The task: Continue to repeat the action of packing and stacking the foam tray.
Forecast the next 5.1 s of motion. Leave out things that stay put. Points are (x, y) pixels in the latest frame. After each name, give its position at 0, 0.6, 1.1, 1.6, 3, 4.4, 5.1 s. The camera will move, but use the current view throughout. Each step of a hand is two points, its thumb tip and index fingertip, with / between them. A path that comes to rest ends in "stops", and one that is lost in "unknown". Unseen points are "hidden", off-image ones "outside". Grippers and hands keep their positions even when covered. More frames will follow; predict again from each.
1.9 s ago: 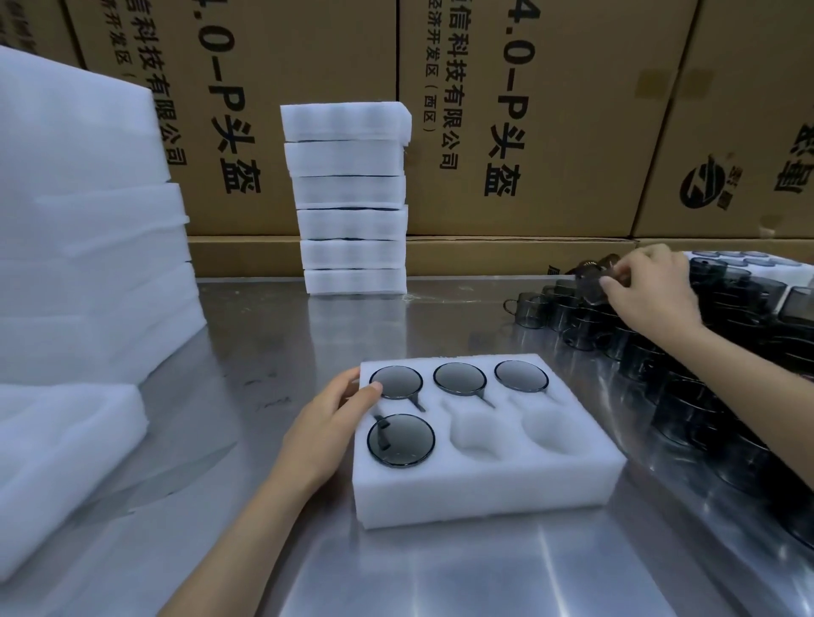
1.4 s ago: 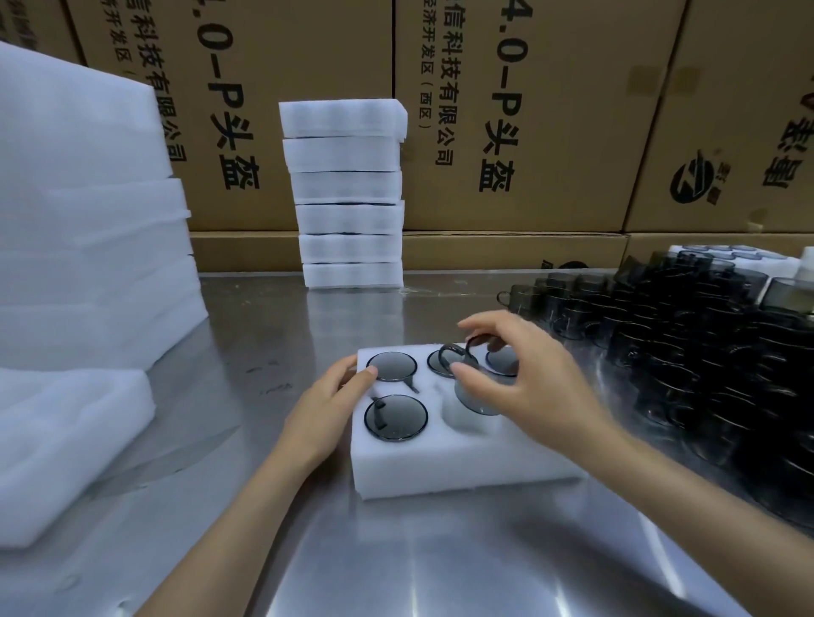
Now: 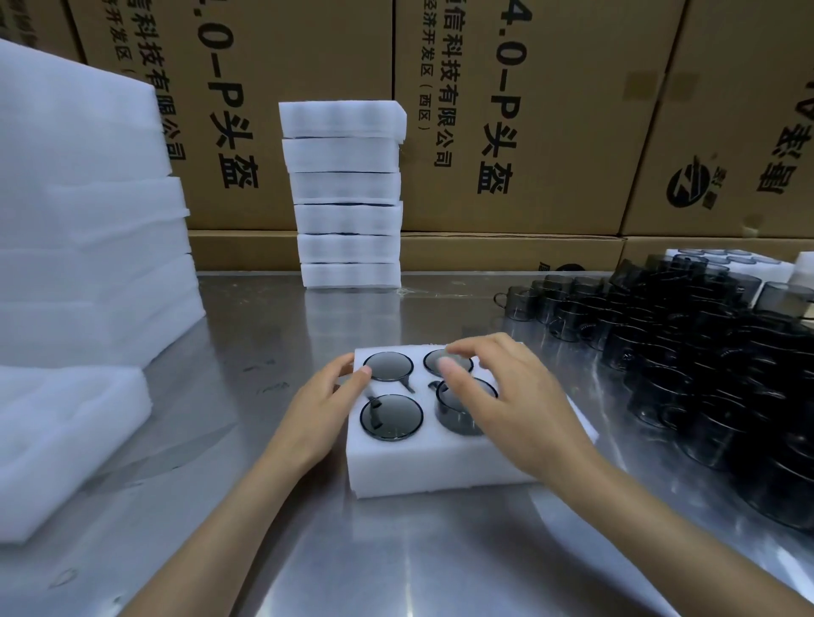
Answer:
left hand: (368, 365)/(379, 360) (451, 445)/(458, 435) (454, 450)/(455, 424) (397, 389)/(418, 389) (397, 390)/(419, 395) (402, 395)/(420, 396) (541, 491)/(528, 412)
right hand: (447, 363)/(439, 355) (478, 431)/(462, 403) (497, 404)/(480, 378) (657, 311)/(691, 292) (509, 383)/(506, 363) (498, 389)/(501, 373) (544, 403)/(518, 375)

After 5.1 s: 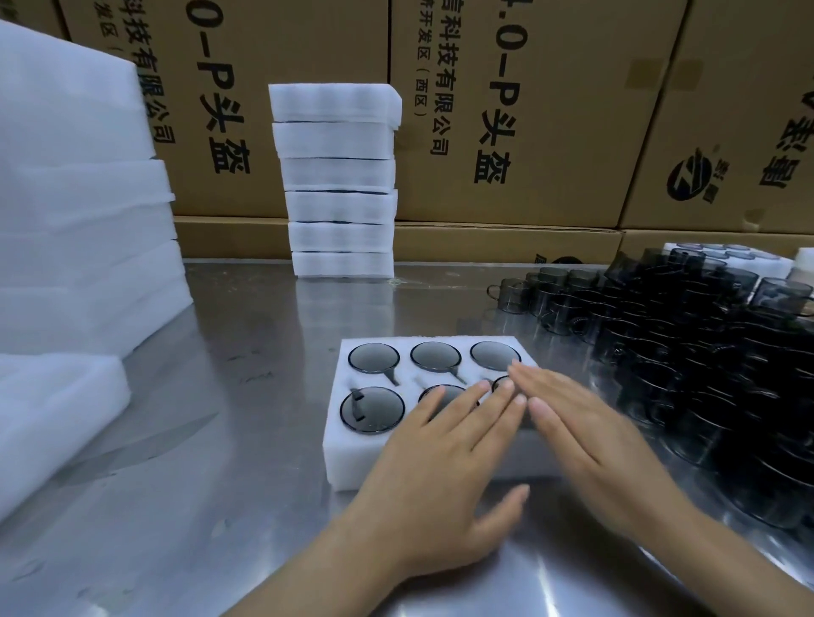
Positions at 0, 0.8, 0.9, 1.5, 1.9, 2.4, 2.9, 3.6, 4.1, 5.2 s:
white foam tray: (435, 407) (423, 386) (415, 363) (416, 294) (431, 284) (446, 279) (442, 269) (439, 259) stops
smoked glass cup: (443, 401) (426, 383) (416, 361) (416, 291) (433, 281) (446, 276) (442, 263) (441, 252) stops
smoked glass cup: (509, 394) (493, 383) (478, 361) (458, 292) (471, 281) (484, 278) (474, 265) (469, 252) stops
left hand: (521, 487)/(511, 406) (381, 442)/(361, 348) (373, 407)/(324, 323) (380, 320)/(362, 288) (381, 310)/(384, 280) (393, 297)/(401, 270) (393, 289)/(392, 271) (410, 292)/(401, 269) (417, 287)/(398, 267) (409, 399)/(401, 348)
right hand: (527, 397)/(503, 368) (470, 456)/(482, 380) (454, 419)/(473, 350) (444, 326)/(474, 292) (459, 312)/(484, 285) (476, 305)/(509, 285) (473, 292)/(493, 263) (450, 276)/(467, 259) (445, 276)/(455, 252) (461, 359)/(460, 339)

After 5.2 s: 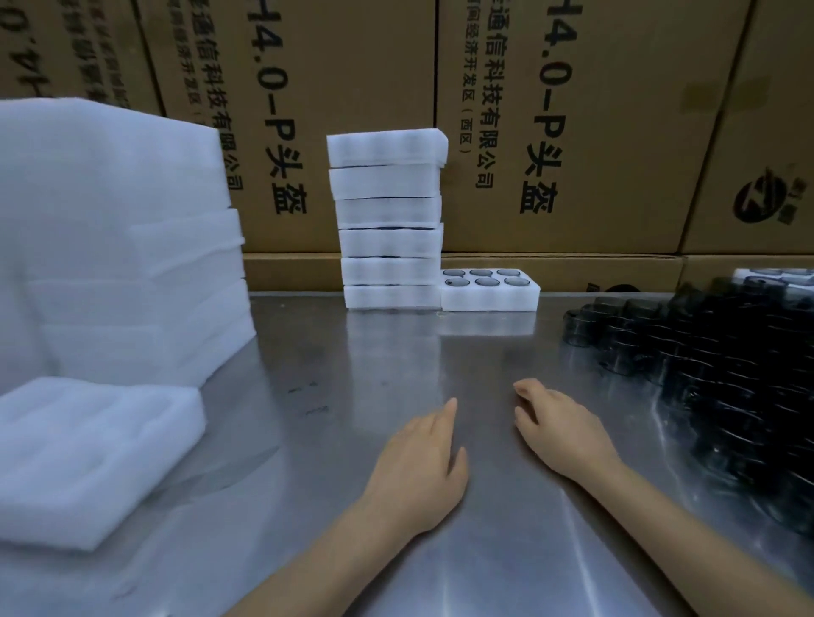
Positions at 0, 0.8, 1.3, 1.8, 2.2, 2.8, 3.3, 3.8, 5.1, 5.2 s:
white foam tray: (84, 452) (45, 458) (383, 441) (453, 443) (477, 440) (514, 453) stops
smoked glass cup: hidden hidden hidden hidden hidden hidden (664, 417) (636, 344) (445, 383) (445, 383)
left hand: (464, 440)/(454, 386) (179, 426)/(179, 406) (520, 390)/(493, 358) (393, 365)/(364, 372) (387, 364)/(425, 385) (406, 377)/(406, 362) (409, 382)/(408, 366) (412, 382)/(419, 362) (421, 415)/(420, 352) (417, 415)/(426, 353)
right hand: (516, 398)/(513, 376) (522, 414)/(514, 401) (534, 393)/(520, 396) (543, 378)/(529, 386) (555, 384)/(544, 390) (639, 406)/(649, 402) (648, 431)/(645, 397) (590, 334)/(625, 325) (452, 339)/(447, 320) (468, 372)/(450, 344)

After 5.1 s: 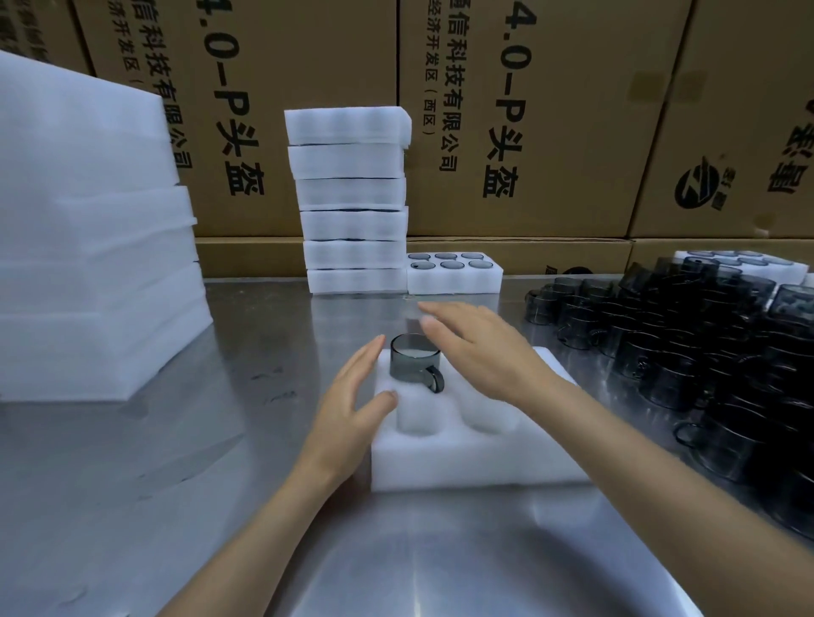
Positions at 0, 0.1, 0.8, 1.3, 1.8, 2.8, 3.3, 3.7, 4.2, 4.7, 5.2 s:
smoked glass cup: hidden hidden hidden hidden (611, 356) (464, 352) (466, 357) (473, 360) (471, 368) (468, 370) (475, 366)
left hand: (392, 393)/(390, 331) (388, 393)/(396, 331) (400, 392)/(413, 366) (395, 407)/(414, 369) (377, 412)/(408, 369) (380, 412)/(414, 384) (380, 412)/(415, 381) (400, 384)/(421, 361) (449, 403)/(471, 362) (497, 411)/(476, 368) (459, 403)/(469, 364)
right hand: (422, 316)/(416, 299) (438, 349)/(419, 323) (444, 370)/(427, 364) (618, 381)/(636, 368) (590, 371)/(603, 335) (442, 348)/(460, 317) (443, 359)/(454, 317) (494, 323)/(481, 293) (490, 371)/(458, 342) (478, 379)/(466, 345) (595, 355)/(619, 333)

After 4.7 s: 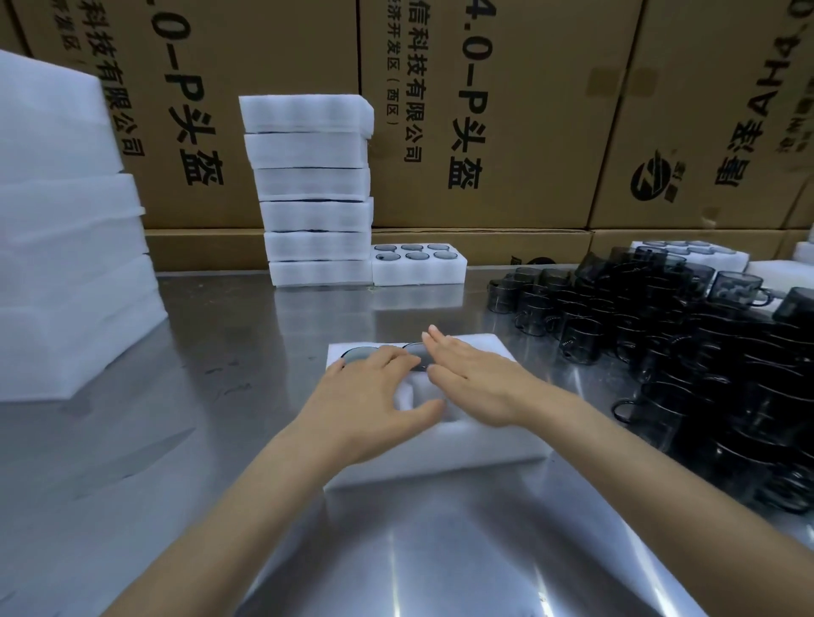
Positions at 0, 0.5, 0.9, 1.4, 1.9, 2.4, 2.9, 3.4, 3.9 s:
smoked glass cup: hidden (560, 332) (548, 346) (514, 306) (474, 334) (471, 342) (472, 349) stops
left hand: (444, 395)/(427, 354) (411, 389)/(423, 351) (408, 397)/(425, 360) (404, 385)/(407, 339) (404, 382)/(414, 320) (434, 392)/(444, 314) (450, 384)/(465, 344) (445, 371)/(464, 332) (431, 355)/(456, 334)
right hand: (430, 365)/(420, 333) (546, 340)/(569, 318) (528, 343)/(542, 341) (492, 314)/(524, 275) (453, 345)/(473, 302) (467, 319)/(478, 296) (504, 343)/(466, 345) (505, 335)/(515, 312) (515, 321)/(529, 305)

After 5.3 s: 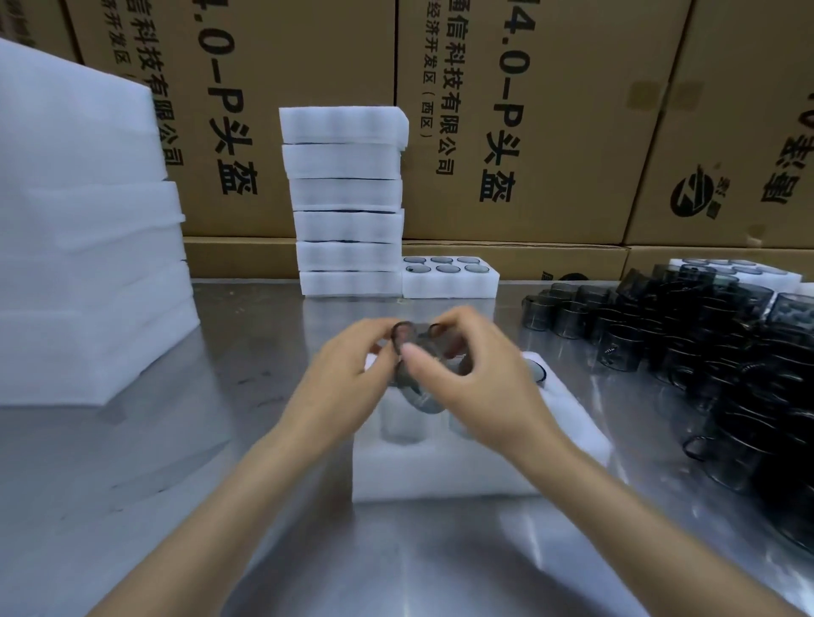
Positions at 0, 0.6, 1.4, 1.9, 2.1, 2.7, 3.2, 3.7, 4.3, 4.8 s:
smoked glass cup: (427, 369) (396, 393) (401, 419) stops
smoked glass cup: (622, 349) (622, 349) (622, 349) (622, 349) (622, 349) (588, 349) (592, 372) (600, 358) (493, 371) (485, 387)
left hand: (394, 340)/(416, 327) (362, 394)/(393, 364) (379, 442)/(402, 428) (386, 436)/(404, 422) (396, 438)/(407, 435) (392, 437)/(408, 432) (391, 436)/(406, 436) (389, 433)/(402, 433) (389, 433)/(404, 434) (397, 431)/(414, 410)
right hand: (405, 353)/(428, 344) (356, 390)/(404, 385) (403, 444)/(402, 412) (584, 355)/(582, 332) (587, 371)/(603, 339) (587, 354)/(586, 337) (583, 372)/(580, 359) (564, 359)/(600, 334) (435, 409)/(468, 364) (431, 418)/(447, 369)

